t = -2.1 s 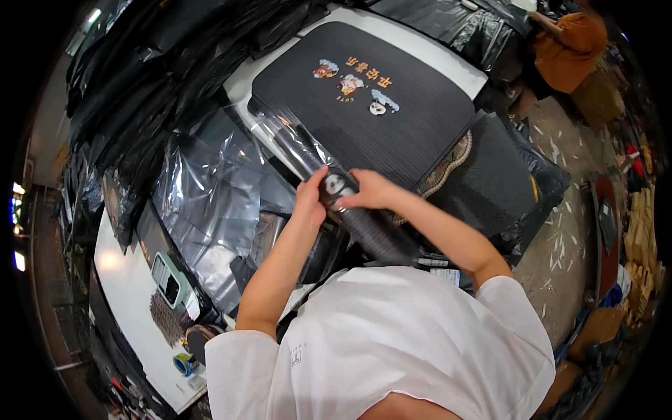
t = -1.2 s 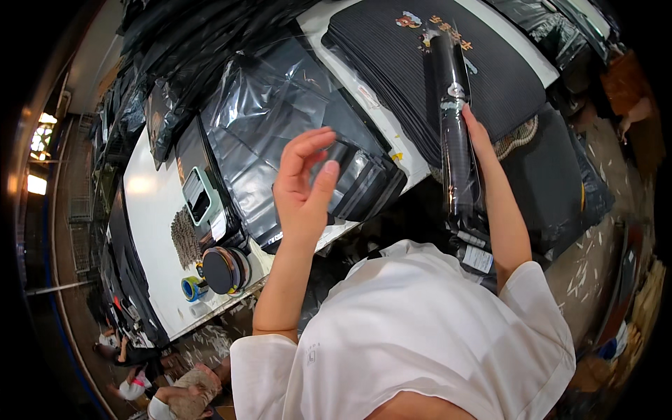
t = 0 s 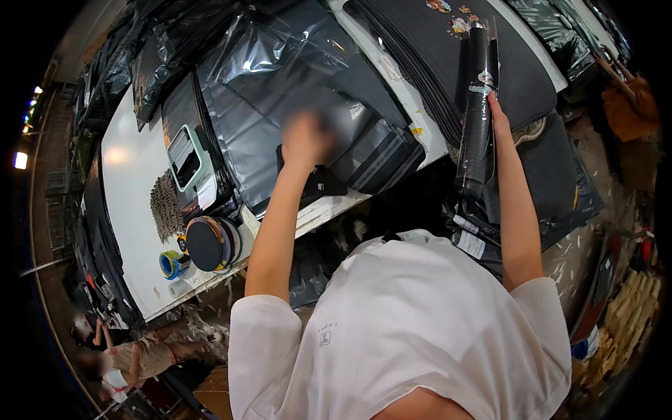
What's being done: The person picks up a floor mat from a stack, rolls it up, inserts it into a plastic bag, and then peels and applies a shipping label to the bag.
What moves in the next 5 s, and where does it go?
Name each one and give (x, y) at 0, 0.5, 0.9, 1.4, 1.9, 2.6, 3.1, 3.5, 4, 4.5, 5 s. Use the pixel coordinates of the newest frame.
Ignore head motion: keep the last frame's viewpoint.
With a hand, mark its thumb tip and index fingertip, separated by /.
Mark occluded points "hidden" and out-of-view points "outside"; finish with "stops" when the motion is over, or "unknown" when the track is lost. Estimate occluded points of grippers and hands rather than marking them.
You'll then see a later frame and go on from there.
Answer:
rolled dark mat in clear wrap: (479, 105) (480, 106) (479, 106) (478, 105) (477, 104) (458, 136) (422, 202) (429, 199) (476, 211) (453, 171) (442, 212)
dark gray plastic mailer bag: (341, 121) (341, 121) (341, 121) (341, 121) (320, 123) (316, 114) (313, 112) (312, 100) (492, 74) (473, 78) (468, 99)
bunch of small black tags: (318, 182) (271, 167) (253, 147) stops
left hand: (337, 139)/(313, 119) (291, 164)/(265, 148) (272, 139)/(259, 124) (317, 128)/(308, 124) (307, 107)/(278, 92) (336, 163)/(336, 145) (326, 140)/(327, 138) (342, 159)/(328, 126) (447, 199)/(467, 180) (437, 151)/(438, 142) (414, 204)/(413, 202)
right hand: (489, 93)/(472, 106) (494, 95)/(477, 109) (492, 93)/(476, 107) (492, 95)/(475, 109) (490, 95)/(472, 108) (468, 141)/(470, 146) (443, 222)/(446, 211) (447, 198)/(435, 221) (489, 172)/(484, 152) (471, 156)/(443, 164) (463, 213)/(462, 209)

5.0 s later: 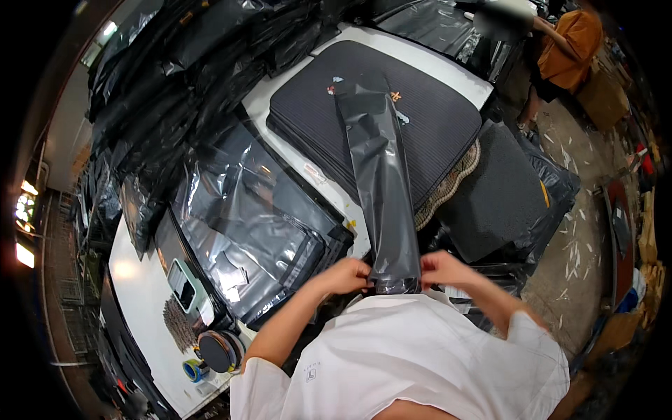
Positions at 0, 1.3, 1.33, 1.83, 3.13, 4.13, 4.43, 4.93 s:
dark gray plastic mailer bag: (380, 178) (379, 170) (379, 170) (377, 163) (377, 151) (371, 137) (382, 135) (381, 130)
left hand: (370, 287)/(370, 286) (354, 236)/(356, 211) (356, 230)/(361, 206) (359, 201)/(363, 211) (323, 250)/(326, 255) (299, 282)/(303, 283) (267, 295)/(267, 295) (223, 311)/(220, 314)
right hand: (418, 279)/(415, 276) (480, 254)/(495, 228) (469, 244)/(481, 216) (409, 199)/(424, 208) (368, 196)/(399, 158) (378, 190)/(401, 153) (391, 180)/(412, 143) (394, 177)/(414, 139)

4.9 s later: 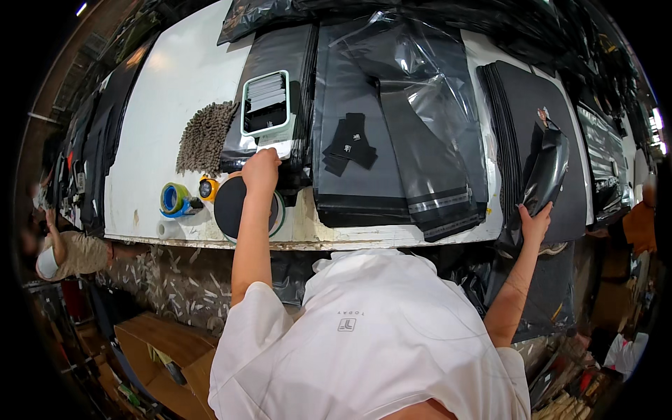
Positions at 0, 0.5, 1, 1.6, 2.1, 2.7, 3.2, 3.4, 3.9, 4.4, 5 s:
dark gray plastic mailer bag: (544, 173) (545, 173) (543, 174) (539, 197) stops
white shipping label: (275, 150) (275, 144) (276, 150) (481, 195) (498, 202) (497, 204) (484, 204) (459, 223) (478, 217) (548, 212) (548, 223)
white label backing paper: hidden hidden hidden hidden hidden hidden hidden hidden (458, 242) (428, 248) (432, 273)
left hand: (276, 162)/(271, 163) (280, 158)/(274, 157) (279, 162)/(266, 160) (427, 216)/(432, 201) (434, 230)/(436, 225) (437, 232)/(436, 227) (436, 230)/(433, 227) (433, 219)/(431, 220) (440, 240)/(435, 237) (409, 250)/(411, 247) (426, 263)/(429, 261)
right hand: (521, 206)/(552, 201) (521, 204)/(551, 200) (525, 201)/(555, 194) (462, 215)/(465, 194) (453, 229)/(481, 199) (453, 232)/(480, 199) (453, 233)/(476, 198) (462, 231)/(482, 209) (493, 231)/(487, 221) (526, 220)/(529, 220) (514, 221)/(549, 218)

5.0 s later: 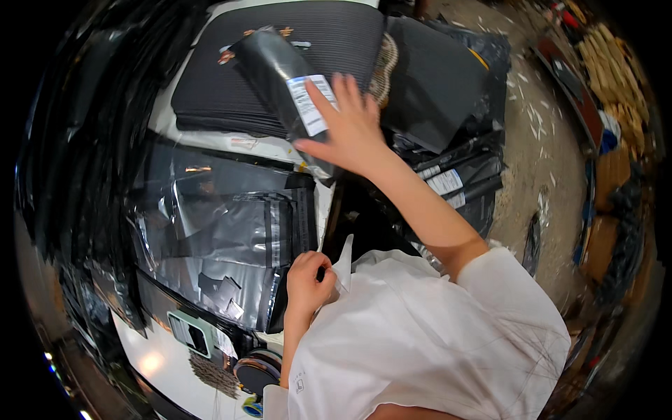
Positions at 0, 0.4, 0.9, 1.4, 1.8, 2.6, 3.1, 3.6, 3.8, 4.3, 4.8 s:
dark gray plastic mailer bag: (292, 92) (346, 136) (476, 162) (451, 168) stops
white shipping label: (313, 103) (368, 140) (464, 178) (446, 173) stops
white label backing paper: (342, 265) (353, 263) (352, 251) (364, 246) hidden hidden hidden hidden hidden hidden hidden
dark ribbed mat with cartoon print: (310, 58) (310, 58) (310, 58) (310, 58) (310, 58) (302, 76) (311, 90) (310, 103) (325, 80) (226, 85) (267, 84)
left hand: (328, 271)/(327, 267) (339, 268)/(339, 264) (338, 254)/(338, 251) (351, 235)/(351, 229) (324, 241)/(325, 234) (311, 186)/(265, 167) (334, 162)/(330, 155) (329, 165)/(327, 145) (273, 133)/(266, 120) (230, 172)/(227, 175) (253, 216)/(252, 212)
right hand: (307, 150)/(314, 94) (362, 176)/(364, 129) (448, 171)/(473, 174) (369, 235)/(357, 222) (374, 147)/(368, 142) (421, 78)/(419, 86) (427, 78)/(426, 84) (446, 39)/(436, 45) (506, 15)/(489, 19) (306, 39)/(303, 23) (351, 30)/(345, 21)

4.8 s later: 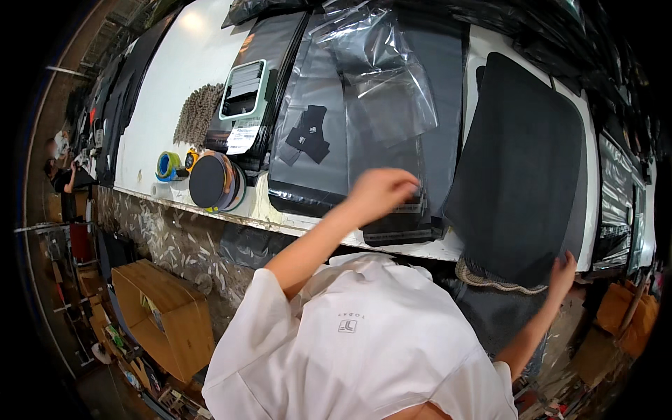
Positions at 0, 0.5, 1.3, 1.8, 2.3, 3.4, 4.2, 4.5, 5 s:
dark ribbed mat with cartoon print: (517, 168) (515, 174) (515, 174) (509, 195) (501, 204) (513, 163) (533, 198) (526, 205) (521, 205)
small black printed tag: (314, 139) (317, 147) (526, 218) (526, 218) (526, 218) hidden hidden hidden hidden
left hand: (408, 187)/(409, 182) (321, 154)/(315, 151) (467, 249)/(484, 240) (477, 227)/(489, 220) (491, 204)/(479, 198) (512, 164)/(527, 152) (538, 186)/(543, 176) (450, 150)/(459, 122) (385, 77)/(374, 51)
right hand: (557, 254)/(564, 248) (518, 237)/(531, 228) (507, 247)/(508, 244) (513, 252)/(520, 243) (516, 242)/(528, 237) (533, 158)/(533, 169) (550, 192)/(549, 197) (548, 190)/(544, 207) (541, 187)/(536, 203)

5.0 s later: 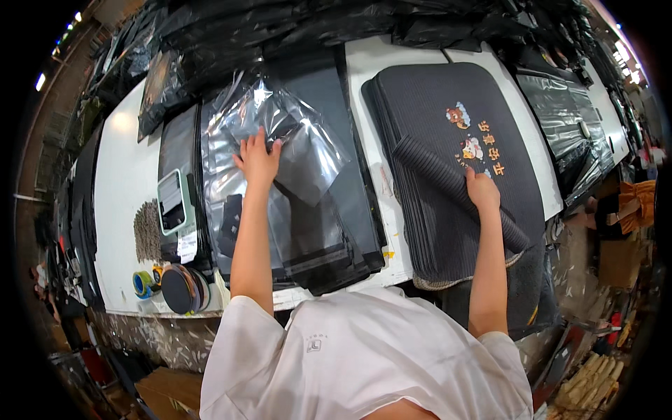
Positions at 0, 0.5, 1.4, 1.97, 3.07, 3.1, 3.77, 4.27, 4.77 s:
clear plastic bag: (275, 131) (278, 149) (270, 144) (275, 134) (307, 88) (310, 83) (314, 86) (301, 100) (310, 91)
left hand: (278, 144)/(260, 125) (295, 176)/(262, 159) (292, 136)/(293, 117) (270, 177)/(258, 173) (330, 106)/(327, 110) (332, 105)/(328, 109) (335, 104)/(327, 109) (276, 80)/(284, 80) (313, 97)/(315, 105)
right hand: (470, 167)/(474, 182) (462, 168)/(458, 180) (463, 166)/(461, 176) (468, 165)/(473, 180) (466, 166)/(472, 182) stops

